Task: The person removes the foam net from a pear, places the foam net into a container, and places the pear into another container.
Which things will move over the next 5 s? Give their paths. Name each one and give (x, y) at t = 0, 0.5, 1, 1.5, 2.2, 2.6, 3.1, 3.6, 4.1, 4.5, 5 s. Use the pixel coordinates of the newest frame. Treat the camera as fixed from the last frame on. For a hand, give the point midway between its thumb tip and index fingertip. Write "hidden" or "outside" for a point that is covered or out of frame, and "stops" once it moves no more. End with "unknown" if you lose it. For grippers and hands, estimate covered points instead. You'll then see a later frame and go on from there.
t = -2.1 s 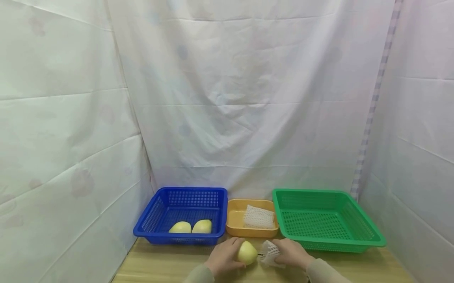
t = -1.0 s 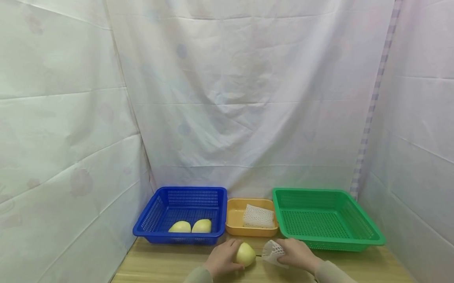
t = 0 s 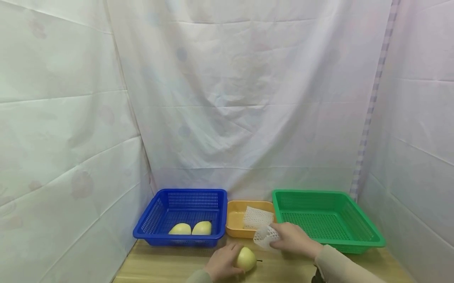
white foam net: (266, 237) (266, 210) (264, 202) (259, 195) (257, 195) (256, 200) (257, 206) (255, 212) (253, 215) (252, 216) (258, 217)
right hand: (269, 241) (267, 215) (266, 204) (262, 197) (261, 198) (259, 202) (260, 207) (261, 212) (257, 216) (250, 219) (251, 230)

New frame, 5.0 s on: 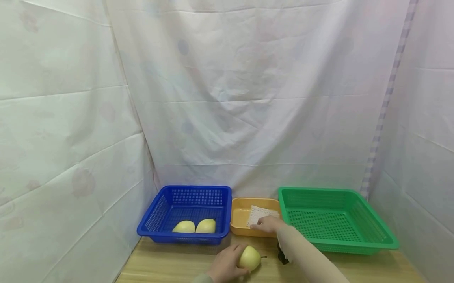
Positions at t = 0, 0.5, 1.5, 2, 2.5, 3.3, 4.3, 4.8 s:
right hand: (256, 229) (256, 231) (257, 219) (262, 212) (276, 219) (289, 239) (292, 244) (293, 245)

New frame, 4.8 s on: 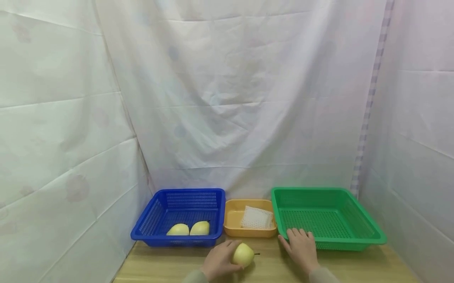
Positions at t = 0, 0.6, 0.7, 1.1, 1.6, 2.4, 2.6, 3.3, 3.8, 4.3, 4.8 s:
yellow pear: (243, 255) (242, 255) (242, 254) (239, 252) (239, 251) (235, 243) (233, 239) (224, 230) (217, 221) (206, 209) (198, 205)
left hand: (244, 258) (242, 257) (241, 257) (239, 255) (238, 253) (234, 246) (232, 242) (224, 232) (216, 222) (204, 212) (197, 207)

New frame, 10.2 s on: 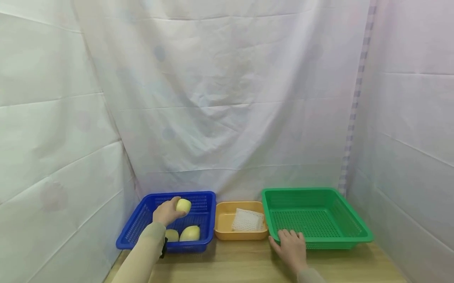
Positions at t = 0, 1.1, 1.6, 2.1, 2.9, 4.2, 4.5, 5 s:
yellow pear: (182, 207) (183, 213) (183, 213) (183, 214) (183, 217) (184, 219) stops
left hand: (182, 207) (183, 214) (182, 214) (182, 215) (182, 218) (182, 219) stops

